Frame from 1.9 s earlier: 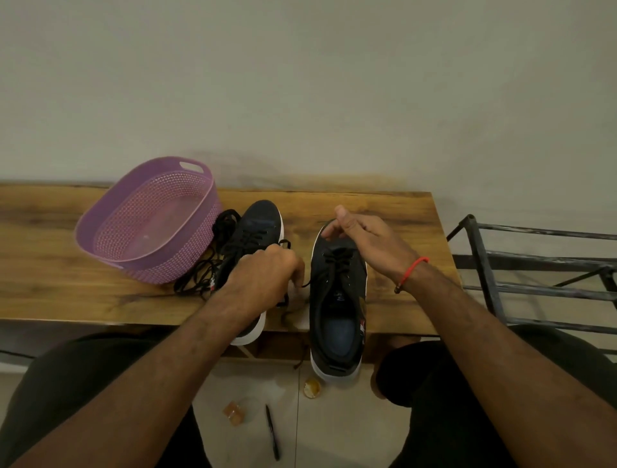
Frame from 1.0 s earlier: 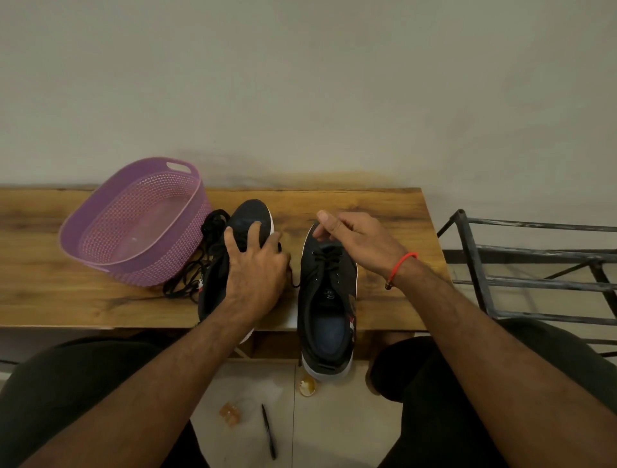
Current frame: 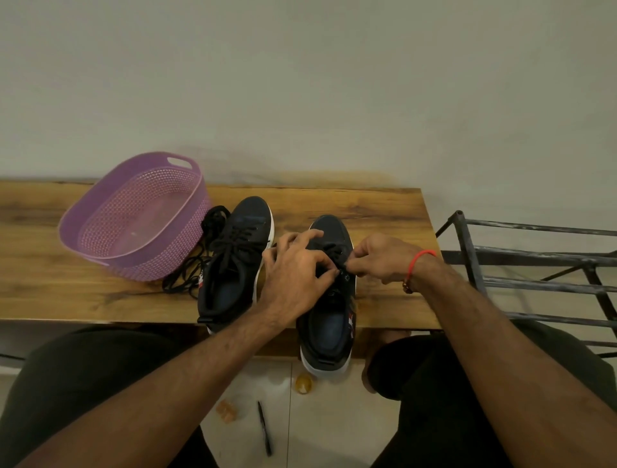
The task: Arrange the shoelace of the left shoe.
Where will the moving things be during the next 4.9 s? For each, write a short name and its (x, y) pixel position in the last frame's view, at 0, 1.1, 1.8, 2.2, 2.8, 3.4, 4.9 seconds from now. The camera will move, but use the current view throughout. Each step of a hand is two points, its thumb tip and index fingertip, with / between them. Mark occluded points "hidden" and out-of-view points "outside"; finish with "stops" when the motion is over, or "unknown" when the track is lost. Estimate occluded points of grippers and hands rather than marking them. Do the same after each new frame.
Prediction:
left hand: (338, 272)/(335, 268) (333, 279)/(307, 224) (321, 272)/(302, 225) (321, 273)/(302, 226) (320, 273)/(300, 227) (319, 272)/(305, 230) (303, 213)/(316, 247)
right hand: (344, 264)/(348, 274) (355, 267)/(353, 258) (342, 270)/(347, 271) (337, 274)/(339, 268) (337, 271)/(340, 272) (356, 279)/(359, 279) (336, 217)/(337, 251)

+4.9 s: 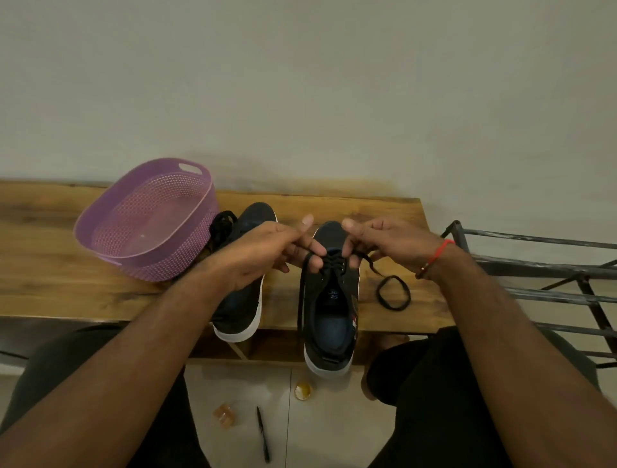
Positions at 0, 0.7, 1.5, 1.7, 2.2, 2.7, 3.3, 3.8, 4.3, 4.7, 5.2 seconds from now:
black shoelace: (336, 262) (368, 163) (423, 77) (423, 63) (414, 174) (335, 264) (328, 263) (319, 271) (320, 271) (321, 270) (303, 268)
left hand: (311, 217)/(323, 250) outside unknown
right hand: (343, 222)/(343, 255) outside unknown

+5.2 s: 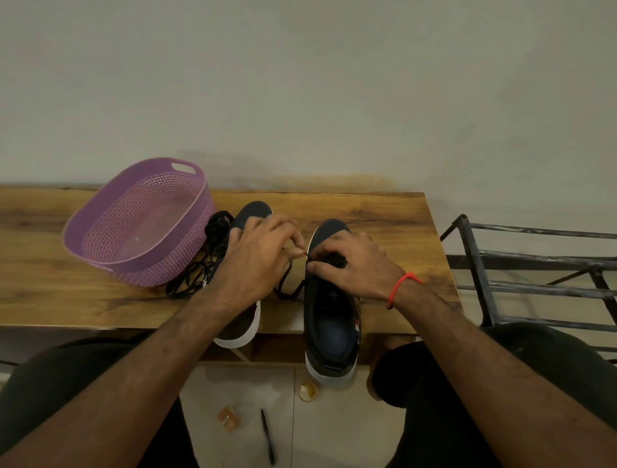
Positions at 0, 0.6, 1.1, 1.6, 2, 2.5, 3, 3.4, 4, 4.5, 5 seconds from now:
black sneaker with white sole: (333, 301) (332, 301) (331, 300) (330, 299) (330, 300) (319, 294) (332, 301) stops
black shoelace: (302, 270) (322, 256) (301, 240) (325, 252) (318, 239) (306, 247) (311, 278) (325, 267) (325, 267) (326, 266) (330, 262)
left hand: (303, 248)/(305, 245) (323, 276)/(327, 257) (298, 218)/(300, 208) (316, 263)/(317, 258) (312, 242)/(307, 231) (309, 233)/(304, 223) (272, 291)/(283, 302) (297, 272)/(297, 264) (292, 272)/(291, 271) (294, 272)/(292, 268) (325, 245)/(325, 233)
right hand: (306, 263)/(307, 258) (308, 241)/(311, 246) (306, 259)/(306, 257) (319, 224)/(316, 219) (325, 251)/(320, 233) (308, 278)/(309, 248) (335, 287)/(318, 244) (334, 282)/(318, 243) (329, 284)/(344, 270) (329, 284)/(344, 274) (341, 268)/(343, 269)

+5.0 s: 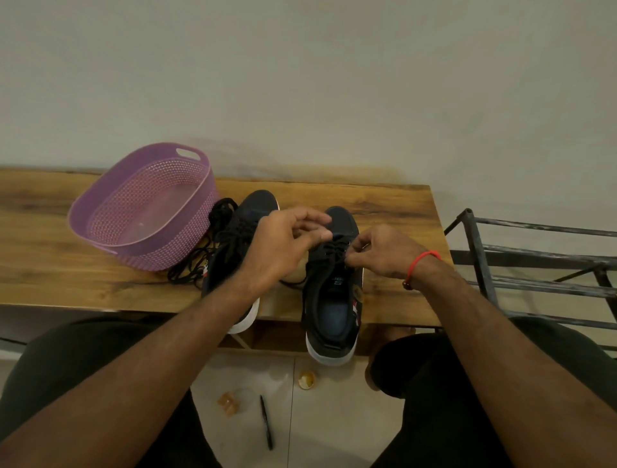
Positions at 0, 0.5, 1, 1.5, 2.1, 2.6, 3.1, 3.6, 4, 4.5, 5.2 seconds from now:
black shoelace: (333, 251) (344, 251) (346, 249) (344, 246) (340, 249) (345, 254) (346, 255) (345, 256) (344, 254) (337, 251) (337, 249)
left hand: (329, 233)/(329, 222) (344, 262)/(339, 257) (346, 262)/(337, 254) (344, 258)/(341, 252) (333, 280)/(311, 208) (331, 278)/(302, 207) (331, 279)/(302, 210) (330, 280)/(302, 212) (330, 279)/(311, 223) (322, 256)/(320, 255) (323, 255)/(319, 255)
right hand: (343, 258)/(346, 259) (350, 254)/(349, 242) (348, 253)/(347, 243) (350, 252)/(349, 259) (391, 251)/(395, 246) (401, 276)/(402, 269) (400, 276)/(404, 273) (401, 284)/(405, 286) (364, 268)/(370, 271) (348, 258)/(349, 262) (349, 260)/(347, 259)

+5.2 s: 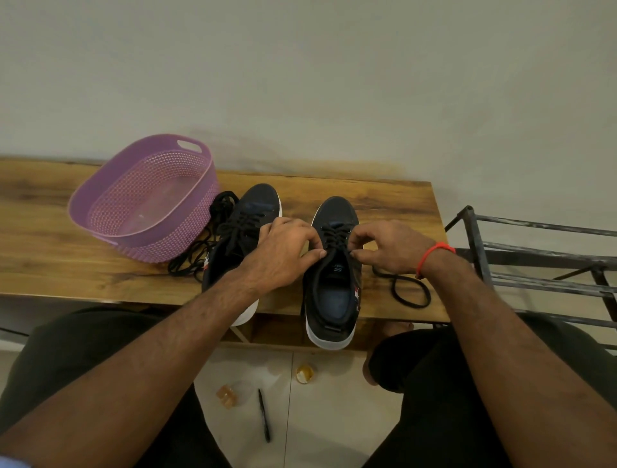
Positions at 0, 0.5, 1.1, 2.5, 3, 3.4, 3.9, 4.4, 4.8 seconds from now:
black shoelace: (338, 243) (338, 243) (340, 241) (429, 41) (447, 26) (435, 28) (344, 243) (338, 234) (338, 241)
left hand: (325, 249)/(320, 250) (318, 250)/(313, 252) (321, 247)/(330, 258) unknown
right hand: (350, 255)/(349, 254) (359, 257)/(362, 254) (348, 245)/(347, 254) outside unknown

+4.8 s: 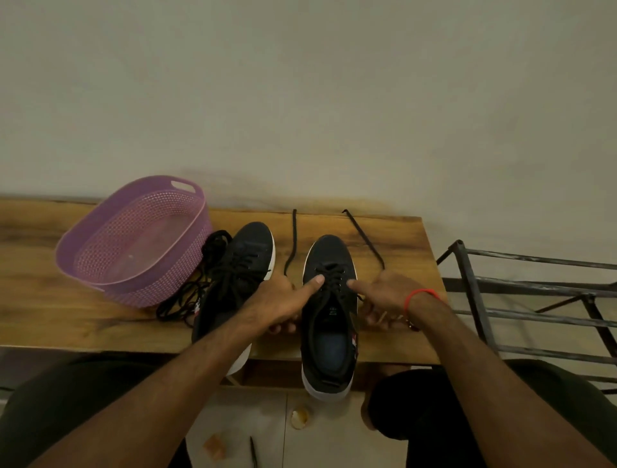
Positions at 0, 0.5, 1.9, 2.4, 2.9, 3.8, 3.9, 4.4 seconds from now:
black shoelace: (332, 282) (329, 273) (330, 273) (325, 268) (325, 262) (333, 275) stops
left hand: (320, 275)/(302, 308) (310, 255)/(311, 240) (329, 272)/(328, 284) (327, 260)/(337, 274) (301, 226)/(314, 233) (279, 243)/(269, 246) (288, 248)/(278, 263) (333, 255)/(315, 292)
right hand: (350, 279)/(363, 314) (346, 258)/(341, 252) (331, 267)/(326, 265) (330, 265)/(334, 261) (338, 248)/(336, 261) (401, 229)/(416, 221) (378, 239)/(377, 256) (339, 267)/(342, 283)

